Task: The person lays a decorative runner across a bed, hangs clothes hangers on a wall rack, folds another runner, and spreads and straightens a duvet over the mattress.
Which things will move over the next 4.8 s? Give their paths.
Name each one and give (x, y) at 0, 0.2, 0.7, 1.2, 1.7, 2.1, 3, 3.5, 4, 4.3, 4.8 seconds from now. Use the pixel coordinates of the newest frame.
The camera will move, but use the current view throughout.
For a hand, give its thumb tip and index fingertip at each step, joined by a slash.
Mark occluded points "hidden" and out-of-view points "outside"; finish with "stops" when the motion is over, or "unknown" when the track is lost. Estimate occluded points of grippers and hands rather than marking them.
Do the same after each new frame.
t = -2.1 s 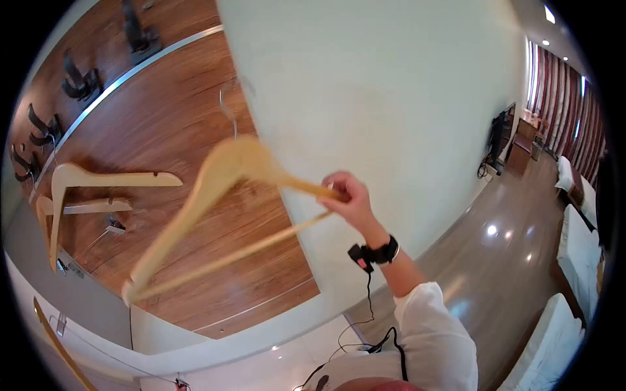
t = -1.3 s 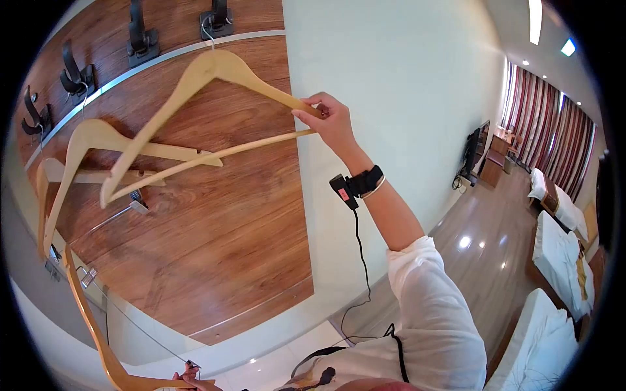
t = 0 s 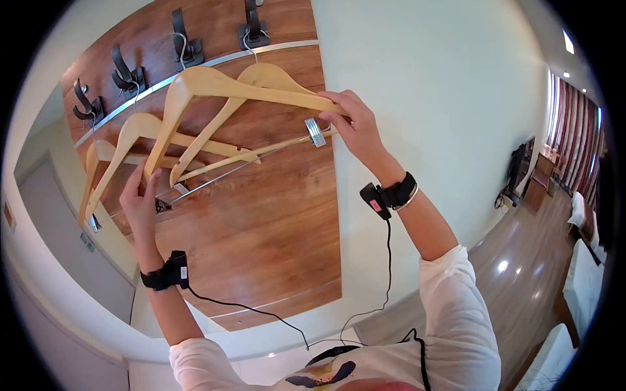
wooden hanger with metal clips: (201, 84) (211, 70) (202, 97) (177, 97) hidden hidden hidden hidden hidden hidden hidden
left hand: (155, 170)/(147, 161) (155, 150)/(147, 140) (159, 177)/(148, 170) (245, 318)/(245, 316) (423, 308)/(424, 306) (507, 287)/(507, 287) (570, 270)/(569, 274) (577, 236)/(578, 239) (585, 234)/(585, 236) unknown
right hand: (326, 113)/(324, 97) (331, 115)/(333, 98) (335, 138)/(337, 116) (490, 349)/(488, 347) outside unknown

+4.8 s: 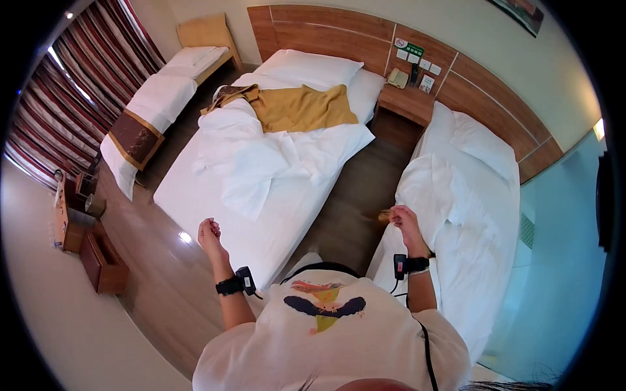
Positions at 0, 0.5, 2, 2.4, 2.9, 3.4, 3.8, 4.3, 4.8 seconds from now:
gold and brown bed runner: (291, 108) (291, 108) (278, 110) (276, 100) (281, 102) (300, 203) (268, 241) (199, 286) (169, 298)
left hand: (208, 218)/(214, 218) (234, 129)/(238, 129) (253, 123)/(255, 124) (265, 121)/(264, 122) (273, 133)/(262, 114) (312, 226)/(313, 222) (225, 268)/(224, 261) (154, 354)/(150, 351) (113, 319)/(99, 312)
right hand: (400, 208)/(396, 207) (370, 126)/(366, 126) (327, 117)/(327, 117) (315, 104)/(313, 104) (343, 90)/(332, 87) (415, 207)/(410, 200) (337, 231)/(337, 225) (173, 272)/(174, 277) (120, 301)/(120, 300)

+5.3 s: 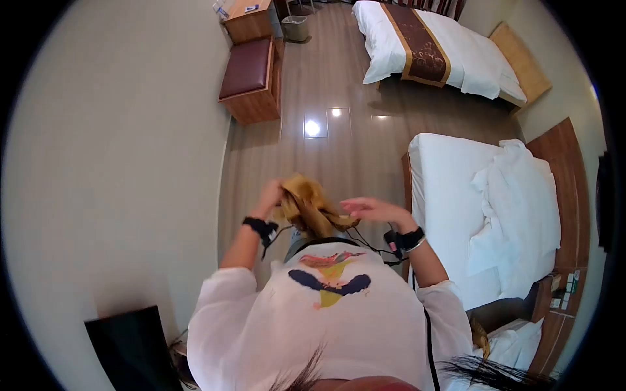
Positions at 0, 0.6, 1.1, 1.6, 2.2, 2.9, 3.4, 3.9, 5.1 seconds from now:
gold and brown bed runner: (308, 205) (204, 44) (244, 74) stops
white duvet: (514, 217) (514, 217) (514, 217) (514, 217) (514, 217) (503, 214) (508, 209) (495, 206) (518, 221)
left hand: (283, 187)/(287, 183) (225, 14)/(218, 13) (376, 87)/(378, 90) (424, 67)/(426, 69) (459, 95)/(459, 97) (448, 121)/(449, 124) (447, 127)/(448, 130) (424, 104)/(424, 108) (437, 100)/(438, 104)
right hand: (355, 212)/(346, 201) (423, 127)/(418, 124) (459, 180)/(455, 176) (492, 200)/(489, 197) (512, 237)/(508, 240) (496, 233)/(497, 237) (478, 210)/(476, 211) (476, 221)/(480, 222) (587, 225)/(589, 221)

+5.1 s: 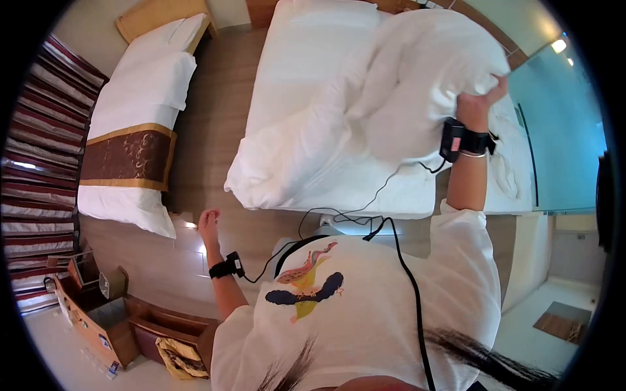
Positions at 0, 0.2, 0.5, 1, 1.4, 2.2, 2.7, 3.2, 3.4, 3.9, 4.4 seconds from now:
white duvet: (377, 108) (326, 120) (322, 130) (344, 138) (347, 135) (336, 127) (290, 166) (148, 308) (126, 366) outside (148, 379)
left hand: (213, 210)/(217, 209) (223, 199)/(227, 199) (227, 176)/(228, 176) (271, 137)/(266, 128) (271, 142)/(264, 136) (270, 152)/(267, 149) (247, 183)/(242, 176) (139, 331)/(131, 335) (142, 385)/outside outside (180, 387)/outside
right hand: (489, 67)/(478, 48) (391, 94)/(388, 93) (331, 180)/(334, 175) (356, 189)/(364, 191) (341, 180)/(341, 180) (340, 173)/(335, 171) unknown

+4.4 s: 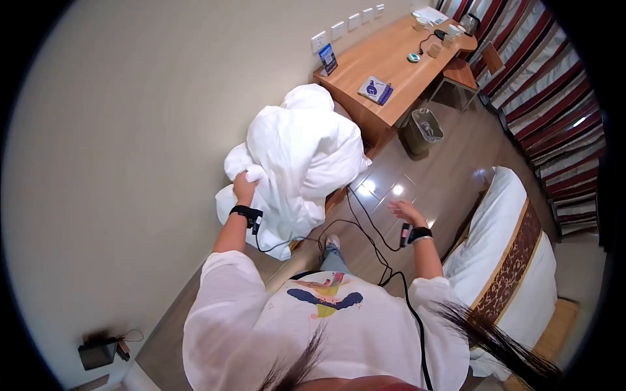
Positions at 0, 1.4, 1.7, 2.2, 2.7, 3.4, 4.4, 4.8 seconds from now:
white duvet: (293, 161) (314, 155) (325, 157) hidden hidden (351, 162) stops
left hand: (258, 177)/(249, 167) (294, 178)/(292, 165) (335, 228)/(336, 217) (407, 309)/(407, 305) (388, 389)/(388, 388) (360, 380)/(360, 375) (362, 372)/(360, 372) outside
right hand: (396, 197)/(392, 198) outside outside outside outside outside outside outside

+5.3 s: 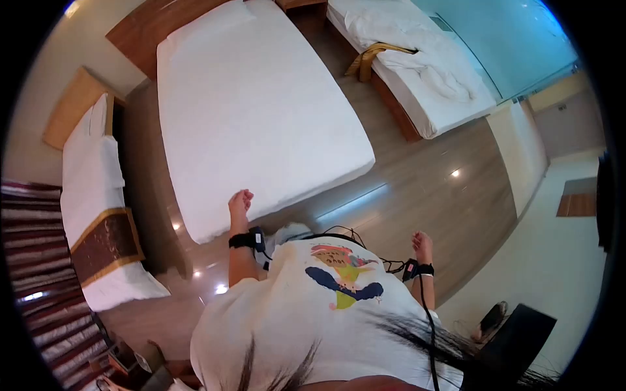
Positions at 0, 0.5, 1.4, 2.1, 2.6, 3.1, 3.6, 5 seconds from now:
left hand: (240, 188)/(246, 189) (251, 184)/(256, 184) (324, 213)/(325, 214) (330, 217)/(333, 219) (294, 239)/(299, 237) (291, 349)/(293, 344) (261, 363)/(262, 359) outside
right hand: (421, 230)/(417, 231) (421, 153)/(418, 157) (341, 163)/(343, 163) (344, 160)/(350, 162) (412, 105)/(411, 108) (364, 157)/(361, 164) (278, 192)/(276, 196) (103, 325)/(105, 326)

